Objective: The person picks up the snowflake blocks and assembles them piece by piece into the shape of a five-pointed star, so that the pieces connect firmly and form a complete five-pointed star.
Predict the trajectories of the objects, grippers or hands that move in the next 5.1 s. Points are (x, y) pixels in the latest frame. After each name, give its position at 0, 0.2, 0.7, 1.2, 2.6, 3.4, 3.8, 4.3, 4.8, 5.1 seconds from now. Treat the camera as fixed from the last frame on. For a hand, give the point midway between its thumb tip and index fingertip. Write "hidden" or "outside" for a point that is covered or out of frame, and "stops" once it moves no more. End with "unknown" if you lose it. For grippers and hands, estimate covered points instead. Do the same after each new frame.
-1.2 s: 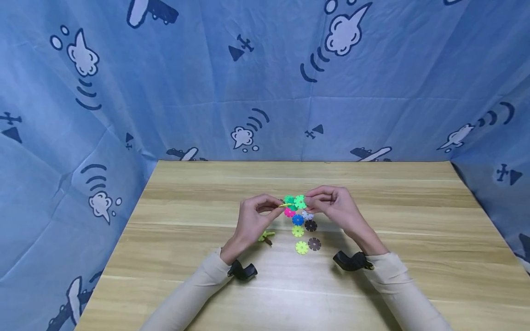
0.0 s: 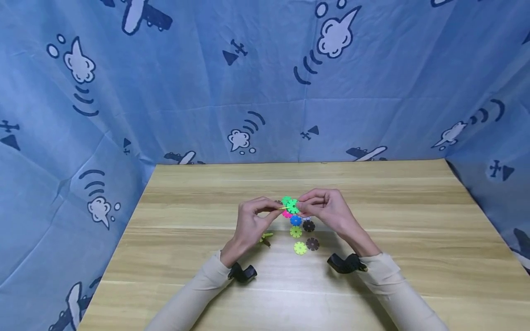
yellow snowflake block: (283, 208) (283, 208) (282, 207) (275, 200) (253, 193) hidden hidden hidden hidden hidden
green snowflake block: (292, 206) (292, 206) (290, 206) (284, 198) (253, 198) hidden hidden hidden hidden hidden
brown snowflake block: hidden hidden hidden hidden hidden (323, 193) (323, 198) (322, 200) (313, 199) (304, 201)
left hand: (294, 209) (293, 209) (293, 208) (284, 201) (275, 196) (287, 207) stops
right hand: (306, 204) (306, 204) (304, 204) (305, 198) (319, 197) (324, 197) (333, 198) (334, 199) (324, 200) (317, 201)

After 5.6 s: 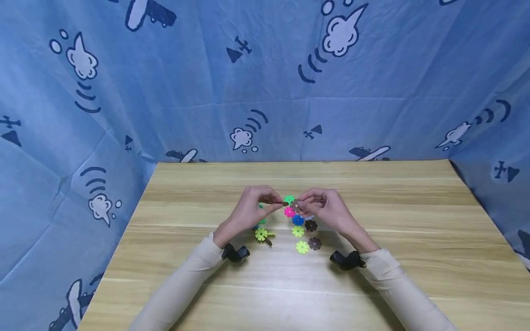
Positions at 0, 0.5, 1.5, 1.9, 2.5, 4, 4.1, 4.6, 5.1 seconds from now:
brown snowflake block: (296, 206) (297, 202) (296, 205) (296, 202) (284, 199) (285, 210) (287, 211) (290, 209) (291, 209)
brown snowflake block: (311, 225) (311, 225) (311, 225) (311, 225) (311, 225) (305, 208) (302, 208) (296, 206) (297, 206)
right hand: (307, 203) (310, 201) (309, 203) (310, 198) (318, 220) (318, 207) (315, 206) (309, 204) (312, 204)

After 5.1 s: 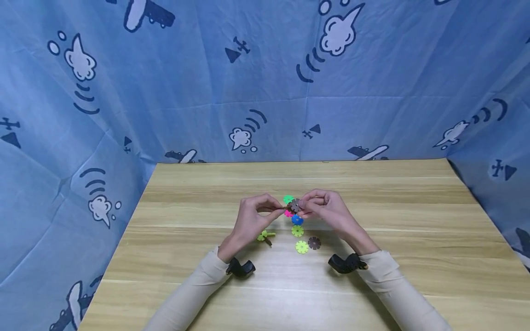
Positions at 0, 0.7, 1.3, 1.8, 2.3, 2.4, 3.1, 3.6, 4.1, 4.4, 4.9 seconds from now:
brown snowflake block: (285, 209) (285, 209) (286, 208) (272, 205) (264, 210) (264, 210) (258, 213) (258, 215) (258, 215) (258, 215) hidden
brown snowflake block: (290, 209) hidden hidden (277, 207) (269, 216) (268, 217) (266, 216) (264, 216) (264, 216) (264, 216) hidden
brown snowflake block: (296, 205) (294, 207) (294, 206) (279, 202) (271, 211) (271, 211) (267, 210) stops
brown snowflake block: (314, 243) (314, 243) (314, 243) (314, 243) (314, 243) (314, 243) (320, 228) (320, 221) (320, 216) (321, 215) (319, 211)
yellow snowflake block: (302, 246) (302, 246) (302, 246) (302, 246) (302, 246) (302, 246) (302, 246) (302, 246) (302, 247) (296, 246) (290, 224)
left hand: (293, 210) (295, 210) (295, 209) (280, 205) (273, 210) (272, 210) (283, 212) (311, 244) (313, 250) (307, 247) (299, 226)
right hand: (311, 203) (308, 205) (307, 204) (314, 220) (321, 243) (322, 243) (328, 228) (333, 219) (334, 214) (333, 213) (330, 210)

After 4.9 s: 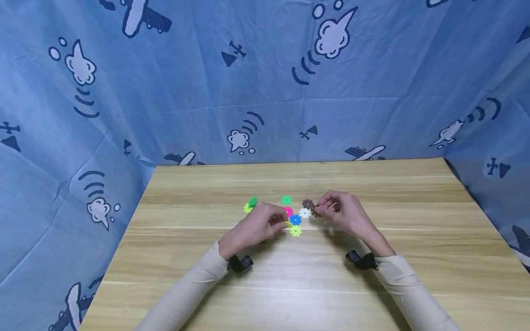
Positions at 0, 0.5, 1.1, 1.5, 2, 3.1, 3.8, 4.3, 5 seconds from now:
brown snowflake block: (316, 211) (304, 205) (298, 206) (297, 207) (296, 209) (293, 214) (293, 211) (285, 202) (281, 201)
yellow snowflake block: (287, 223) (283, 205) (286, 206) (286, 207) (288, 209) (287, 214) (286, 211) (277, 203) (274, 199)
left hand: (297, 226) (292, 208) (294, 209) (293, 210) (294, 211) (292, 214) (292, 213) (286, 205) (284, 200)
right hand: (327, 210) (317, 204) (310, 203) (308, 204) (308, 206) (305, 211) (303, 209) (319, 199) (315, 203)

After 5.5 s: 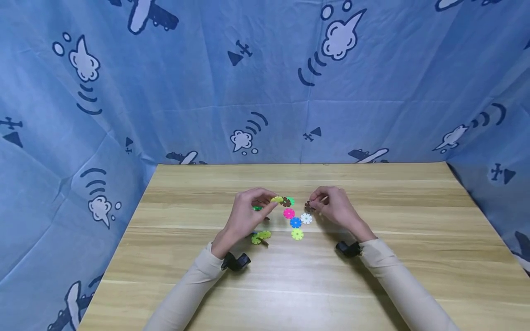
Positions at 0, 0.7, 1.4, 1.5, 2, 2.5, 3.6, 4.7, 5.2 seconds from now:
yellow snowflake block: (277, 200) (283, 204) (286, 205) (286, 205) (286, 203) (285, 204) (279, 199) (270, 197) (270, 196)
brown snowflake block: (309, 206) (298, 202) (296, 201) (296, 201) (293, 200) (292, 201) (287, 199) (281, 199) (280, 199)
white snowflake block: (306, 218) (306, 218) (306, 218) (306, 218) (306, 218) (306, 218) (306, 218) (312, 218) (311, 206)
left hand: (287, 201) (292, 206) (295, 207) (296, 207) (294, 206) (294, 206) (288, 201) (281, 195) (283, 196)
right hand: (320, 204) (309, 199) (305, 200) (306, 200) (305, 201) (305, 202) (313, 193) (320, 218) (322, 206)

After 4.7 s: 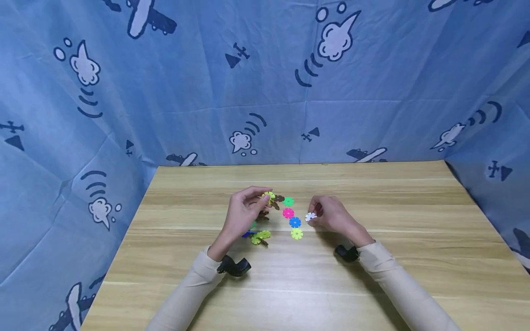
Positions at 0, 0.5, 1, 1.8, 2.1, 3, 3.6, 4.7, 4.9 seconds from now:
brown snowflake block: (275, 204) (274, 202) (280, 205) (283, 208) hidden hidden (280, 206) (251, 196) (251, 195)
yellow snowflake block: (269, 197) (268, 196) (272, 197) (275, 200) (275, 201) (276, 203) (274, 203) (247, 196) (246, 196)
brown snowflake block: (279, 199) (278, 198) (283, 200) (286, 203) (286, 204) (286, 204) (284, 205) (255, 189) (254, 189)
white snowflake block: (311, 217) (310, 206) (298, 203) (297, 204) (297, 204) (295, 205) (292, 199) (254, 178) (255, 177)
left hand: (279, 194) (281, 196) (284, 197) (288, 199) (292, 202) (293, 203) (290, 198) (260, 180) (260, 178)
right hand: (319, 218) (321, 205) (311, 204) (309, 205) (309, 205) (307, 206) (306, 199) (270, 231) (267, 237)

